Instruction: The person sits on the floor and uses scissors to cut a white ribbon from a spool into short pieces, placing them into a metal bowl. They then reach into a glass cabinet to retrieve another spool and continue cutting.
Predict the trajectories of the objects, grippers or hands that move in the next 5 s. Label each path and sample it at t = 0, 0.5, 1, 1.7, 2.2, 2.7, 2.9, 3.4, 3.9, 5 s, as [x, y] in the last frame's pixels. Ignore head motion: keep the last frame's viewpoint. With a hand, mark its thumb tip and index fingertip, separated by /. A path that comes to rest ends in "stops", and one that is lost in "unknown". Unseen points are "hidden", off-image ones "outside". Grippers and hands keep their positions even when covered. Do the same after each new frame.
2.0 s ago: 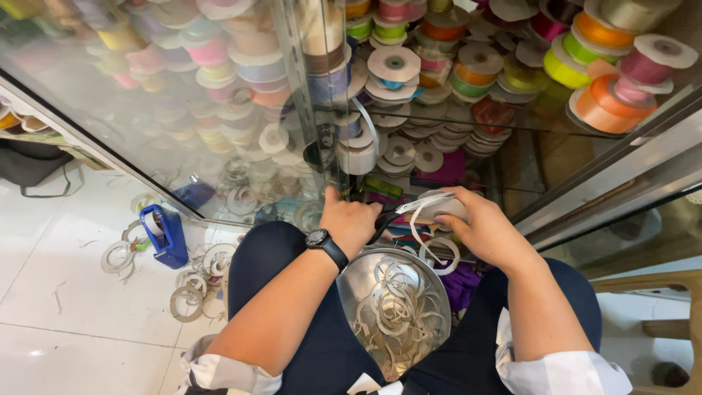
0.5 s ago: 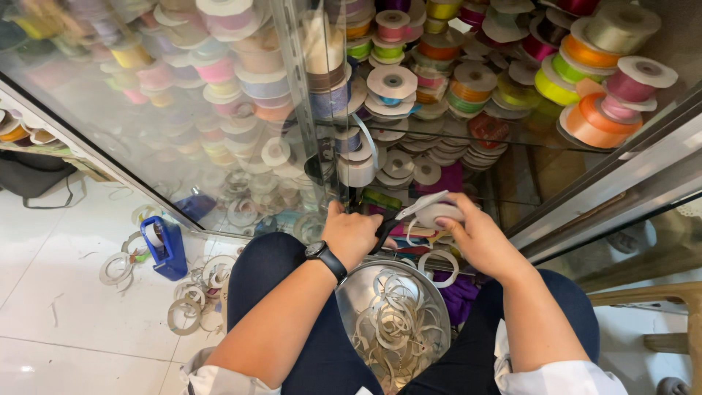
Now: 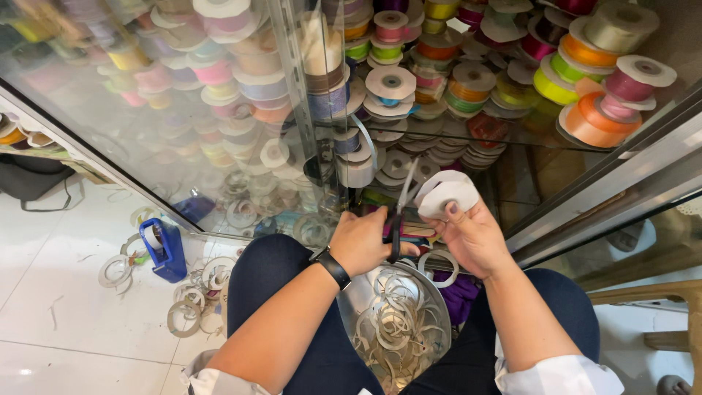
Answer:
black-handled scissors: [399, 211] [398, 214] [394, 216] [389, 224] [395, 218] [393, 216] [392, 217] [391, 225] [396, 212] [391, 225]
white cardboard spool with purple ribbon: [446, 196] [442, 199] [444, 205] [440, 222] [437, 214] [433, 206] [438, 209] [438, 229] [439, 195] [439, 226]
left hand: [424, 252]/[389, 224] [418, 251]/[385, 221] [406, 250]/[378, 234] [369, 245]/[372, 228] [396, 245]/[377, 228] [405, 246]/[379, 220] [401, 248]/[375, 228] [372, 244]/[375, 225] [410, 242]/[383, 234] [369, 244]/[373, 225]
right hand: [447, 201]/[444, 188] [441, 207]/[444, 187] [443, 211]/[443, 189] [442, 233]/[434, 211] [437, 227]/[444, 183] [443, 213]/[439, 195] [444, 217]/[441, 195] [440, 232]/[435, 214] [444, 202]/[442, 189] [441, 225]/[438, 206]

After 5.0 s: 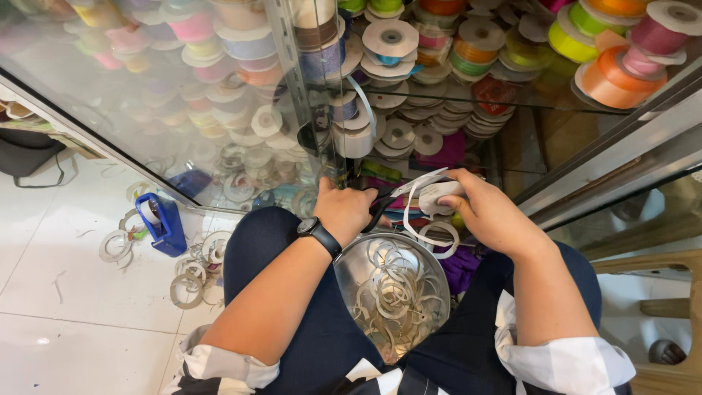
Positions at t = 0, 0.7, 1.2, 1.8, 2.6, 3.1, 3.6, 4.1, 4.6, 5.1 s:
black-handled scissors: [391, 196] [380, 170] [370, 166] [362, 169] [410, 195] [407, 192] [378, 169] [367, 166] [371, 172] [378, 183]
white cardboard spool with purple ribbon: [441, 196] [454, 170] [433, 175] [433, 182] [453, 174] [454, 171] [463, 151] [380, 21] [392, 26] [392, 26]
left hand: [367, 216]/[372, 197] [409, 199]/[403, 177] [419, 198]/[409, 179] [419, 197]/[415, 170] [432, 242]/[401, 212] [409, 226]/[391, 217] [406, 199]/[390, 172] [400, 190]/[373, 189] [402, 198]/[387, 161] [403, 204]/[388, 158]
right hand: [442, 195]/[440, 175] [464, 181]/[454, 166] [431, 191]/[430, 190] [438, 182]/[449, 147] [450, 181]/[467, 158] [451, 176]/[470, 153] [457, 156]/[485, 134] [373, 42]/[374, 16] [487, 121]/[521, 90] [501, 289]/[506, 270]

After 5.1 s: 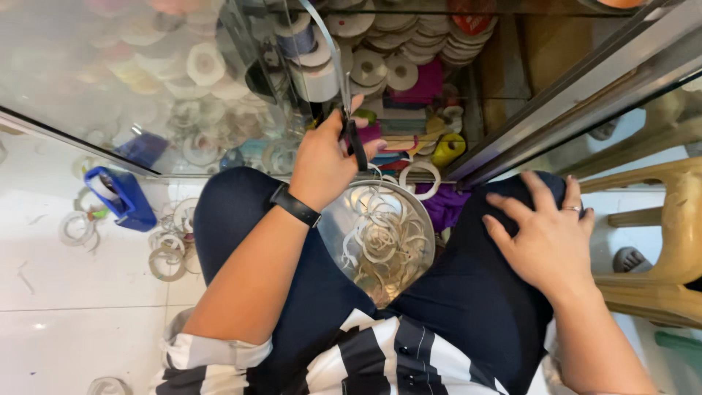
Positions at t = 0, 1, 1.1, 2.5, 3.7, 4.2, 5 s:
black-handled scissors: [350, 123] [354, 132] [361, 132] [346, 168] [413, 136] outside outside
metal bowl of cardboard trimmings: [376, 239] [376, 239] [376, 239] [377, 235] [391, 244] [381, 235] [387, 240]
left hand: [380, 144]/[358, 92] [376, 154]/[354, 145] [379, 156]/[354, 147] [327, 193]/[329, 168] [402, 176]/[400, 145] outside/[453, 11] [365, 177]/[372, 160]
right hand: [488, 222]/[492, 202] [463, 223]/[481, 196] [433, 277]/[444, 257] [420, 276]/[398, 251] [417, 263]/[406, 224] [406, 224]/[399, 193] [398, 211]/[386, 184]

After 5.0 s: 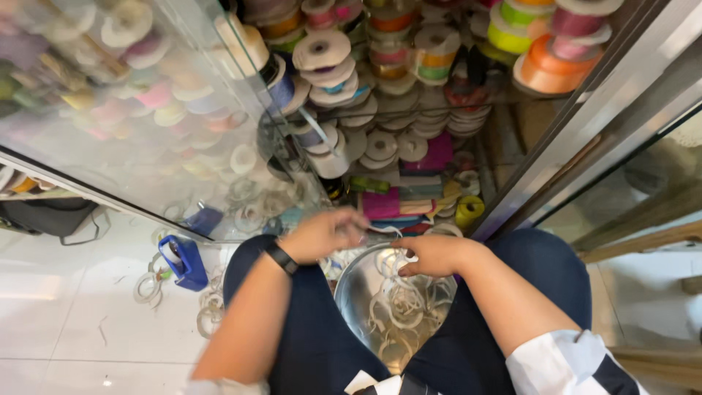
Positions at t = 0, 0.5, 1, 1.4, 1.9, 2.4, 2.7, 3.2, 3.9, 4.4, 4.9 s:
small spool of lavender-blue ribbon: [310, 134] [310, 134] [310, 134] [306, 135] [366, 153] [386, 193] [368, 206] [311, 201] [332, 217] [321, 204] [338, 203]
wide roll of white ribbon: [328, 160] [328, 160] [328, 160] [323, 158] [380, 187] [404, 219] [385, 228] [407, 193] hidden hidden hidden
left hand: [357, 244]/[366, 228] [369, 270]/[366, 253] [373, 276]/[374, 259] [357, 286]/[361, 261] [369, 284]/[372, 259] [365, 226]/[318, 169] [384, 239]/[365, 183] [336, 217]/[304, 172] [352, 235]/[337, 196] [342, 216]/[338, 181] [358, 223]/[344, 183]
right hand: [400, 273]/[392, 248] [401, 263]/[388, 238] [348, 192]/[345, 144] [302, 174]/[303, 126] [366, 198]/[368, 139] [377, 240]/[392, 176] [367, 252]/[396, 172] [394, 230]/[436, 129] outside outside [349, 52]/outside

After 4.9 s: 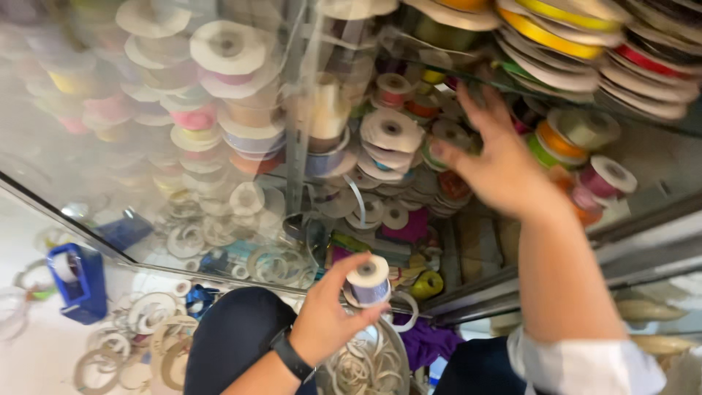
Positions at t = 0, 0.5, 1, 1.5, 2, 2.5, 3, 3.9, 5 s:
small spool of lavender-blue ribbon: [367, 281] [485, 206] [517, 167] [449, 145] [429, 85] stops
small spool of dark purple ribbon: hidden hidden hidden hidden hidden hidden [385, 186] [333, 205] [449, 132]
left hand: [383, 306]/[368, 255] [480, 226]/[476, 171] [478, 229]/[493, 195] [410, 283]/[424, 273] [402, 274]/[413, 268] [390, 298]/[396, 292] [368, 336]/[371, 310] [378, 332]/[377, 307] [371, 338]/[371, 308]
right hand: [434, 144]/[463, 83] [494, 246]/[547, 243] [488, 228]/[516, 216] [435, 172]/[451, 135] [432, 102]/[437, 71] [459, 220]/[456, 246] [399, 259]/[392, 248] [343, 220]/[338, 189] [449, 151]/[456, 126]

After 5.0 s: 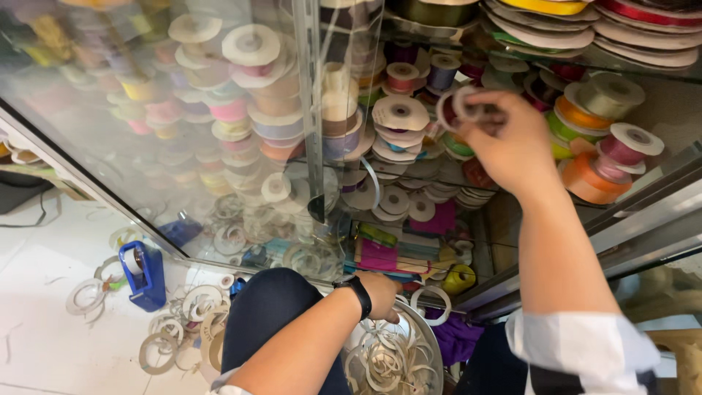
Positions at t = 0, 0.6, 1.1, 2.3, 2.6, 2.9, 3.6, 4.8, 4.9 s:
black-handled scissors: [514, 152] [514, 152] [514, 152] [514, 152] [503, 167] [437, 221] [403, 257] [376, 259] [374, 258]
small spool of dark purple ribbon: [461, 111] [436, 103] [423, 103] stops
left hand: [399, 319]/[398, 293] [401, 319]/[402, 289] [401, 316]/[399, 290] [412, 288]/[406, 267] [427, 274]/[424, 260] [429, 253]/[444, 268] [400, 289]/[388, 273] [390, 301]/[397, 295] [389, 296]/[398, 290]
right hand: [461, 128]/[466, 104] [442, 112]/[441, 78] [397, 223]/[399, 208] [472, 199]/[487, 165] [494, 199]/[500, 192] [437, 275]/[452, 289] [407, 266]/[421, 231] [380, 201]/[376, 200] [388, 195]/[384, 193]

